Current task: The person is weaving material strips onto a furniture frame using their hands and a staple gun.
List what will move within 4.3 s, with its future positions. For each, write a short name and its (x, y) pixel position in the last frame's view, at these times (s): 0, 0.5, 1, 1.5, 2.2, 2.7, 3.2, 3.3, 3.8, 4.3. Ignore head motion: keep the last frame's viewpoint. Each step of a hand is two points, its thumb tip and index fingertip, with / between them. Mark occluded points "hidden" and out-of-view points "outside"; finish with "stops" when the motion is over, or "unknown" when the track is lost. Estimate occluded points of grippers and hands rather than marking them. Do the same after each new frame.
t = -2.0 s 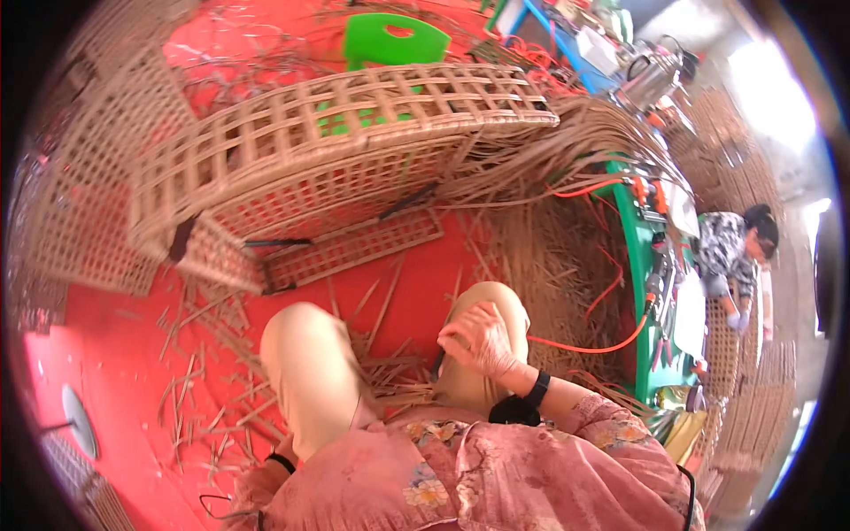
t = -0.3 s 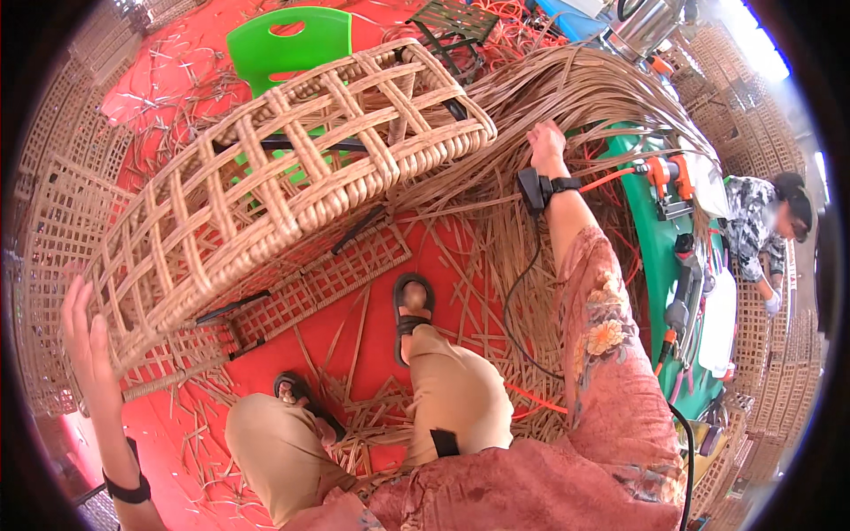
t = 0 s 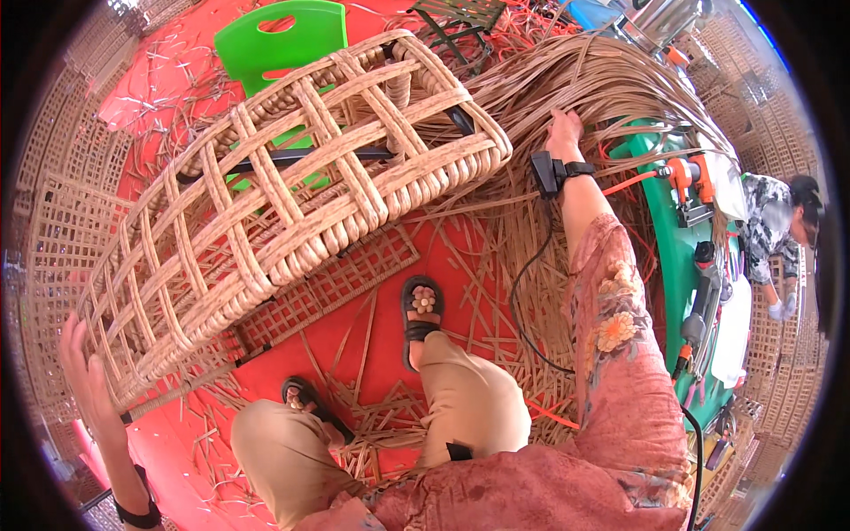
woven wicker furniture frame: (292, 219) (294, 220) (276, 229) (265, 235) (225, 308) (242, 364) (255, 346) (252, 354) (239, 495) (239, 495)
small bunch of tan weaving strips: hidden hidden (554, 154) (579, 151) (451, 437) (732, 490) outside hidden outside outside
left hand: (91, 356)/(80, 321) (91, 361)/(79, 323) (94, 355)/(83, 320) (99, 346)/(86, 312) (130, 348)/(91, 289) (153, 398)/(99, 317) (150, 372)/(107, 294) (149, 379)/(106, 301) outside outside
right hand: (556, 109)/(565, 109) (572, 107)/(568, 112) (585, 109)/(582, 114) (616, 113)/(611, 113) (485, 474)/(472, 468) unknown

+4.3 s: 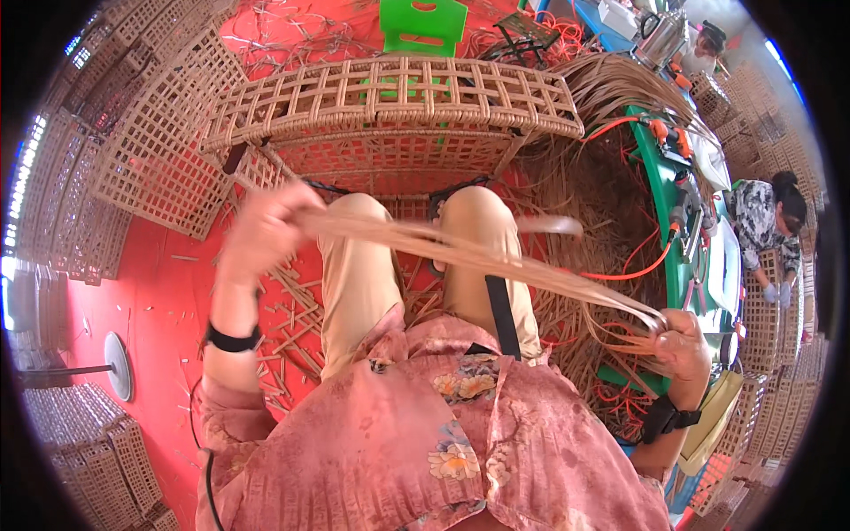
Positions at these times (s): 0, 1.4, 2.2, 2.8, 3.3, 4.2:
small bunch of tan weaving strips: (485, 259) (423, 268) (424, 267) (453, 260) (463, 260) (460, 247)
left hand: (309, 225)/(317, 219) (393, 259)/(390, 255) (369, 251)/(369, 248) (401, 257)/(404, 251) (379, 243)/(375, 245) (200, 121)/(189, 124)
right hand: (663, 338)/(655, 333) (538, 322)/(529, 290) (506, 289)/(497, 298) (499, 283)/(485, 283) (505, 276)/(492, 279) (483, 269)/(474, 265)

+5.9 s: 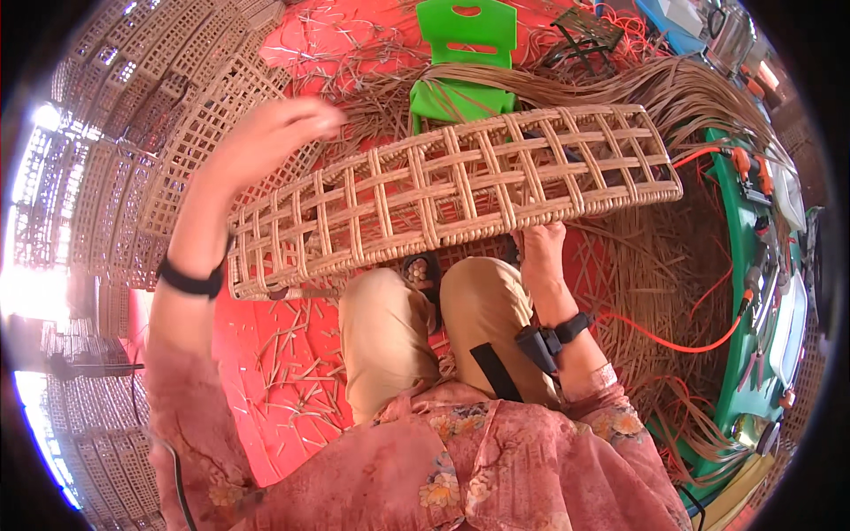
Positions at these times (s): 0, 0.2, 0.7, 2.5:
woven wicker furniture frame: (452, 192) (471, 197) (481, 225) (482, 250)
left hand: (309, 128)/(318, 127) (473, 103)/(474, 103) (507, 139)/(513, 145) (508, 174)/(525, 177)

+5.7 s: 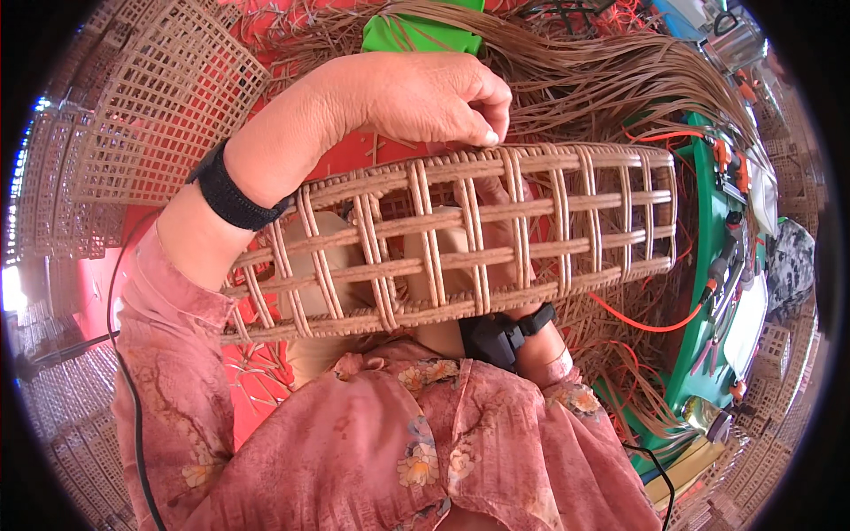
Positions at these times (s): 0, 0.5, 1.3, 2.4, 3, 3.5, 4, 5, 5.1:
woven wicker furniture frame: (449, 239) (442, 198) (431, 186) (427, 178) (421, 148) (417, 132) (418, 148) (420, 161) (423, 168)
left hand: (497, 143)/(489, 142) (474, 108)/(474, 108) (475, 85)/(462, 80) (486, 86)/(485, 91) (472, 67)/(475, 53) (453, 38)/(452, 30) (467, 64)/(468, 49) (464, 83)/(460, 76) (468, 90)/(461, 82)

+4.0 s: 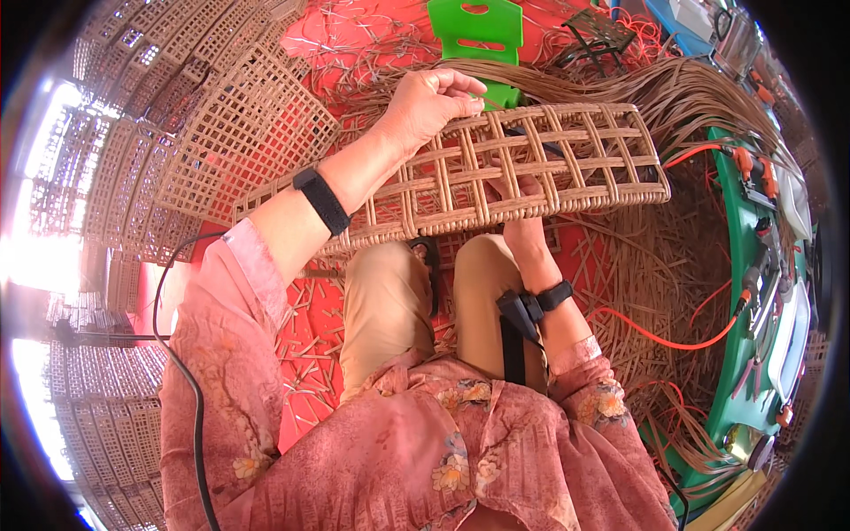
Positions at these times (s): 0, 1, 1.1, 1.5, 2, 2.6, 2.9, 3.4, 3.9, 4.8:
woven wicker furniture frame: (454, 175) (457, 186) (459, 191) (459, 197) (464, 204) (465, 196) (463, 189) (464, 186) (461, 189) (462, 204)
left hand: (481, 105)/(482, 94) (482, 120)/(480, 116) (484, 124)/(480, 121) (476, 157)/(486, 131) (476, 156)/(490, 146) (477, 148)/(487, 145) (483, 153)/(488, 143) (481, 144)/(488, 124) (486, 143)/(484, 126) (482, 151)/(476, 138)
right hand: (495, 177)/(492, 164) (517, 177)/(510, 166) (516, 177)/(510, 169) (514, 175)/(510, 172) (518, 181)/(512, 172) (514, 168)/(507, 167) (501, 163)/(497, 164) (496, 159)/(492, 160) (482, 159)/(483, 150) (493, 161)/(484, 169)

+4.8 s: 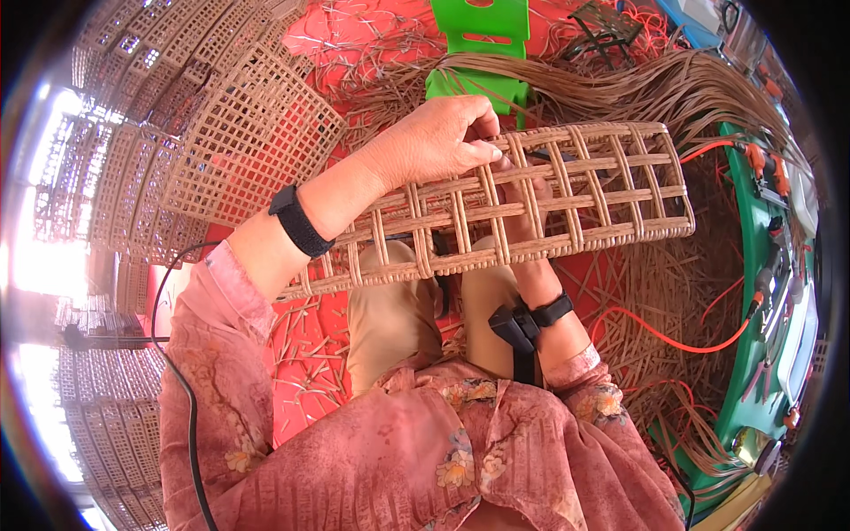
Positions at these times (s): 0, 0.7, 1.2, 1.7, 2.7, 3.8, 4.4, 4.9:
woven wicker furniture frame: (471, 206) (474, 205) (471, 211) (472, 211) (473, 209) (478, 208) (524, 232) (493, 282)
black and silver pneumatic staple gun: (774, 260) (774, 260) (774, 260) (774, 260) (774, 260) (774, 260) (774, 260) (776, 236)
left hand: (492, 150)/(485, 136) (493, 156)/(485, 134) (497, 163)/(486, 140) (496, 160)/(490, 138) (493, 158)/(492, 144) (493, 166)/(489, 151) (464, 188)/(465, 180) (501, 246)/(507, 231)
right hand: (504, 160)/(494, 168) (506, 175)/(499, 173) (504, 176)/(498, 167) (514, 175)/(502, 166) (507, 182)/(500, 189) (506, 189)/(497, 194) (741, 237)/(755, 233) (764, 243)/(778, 245)

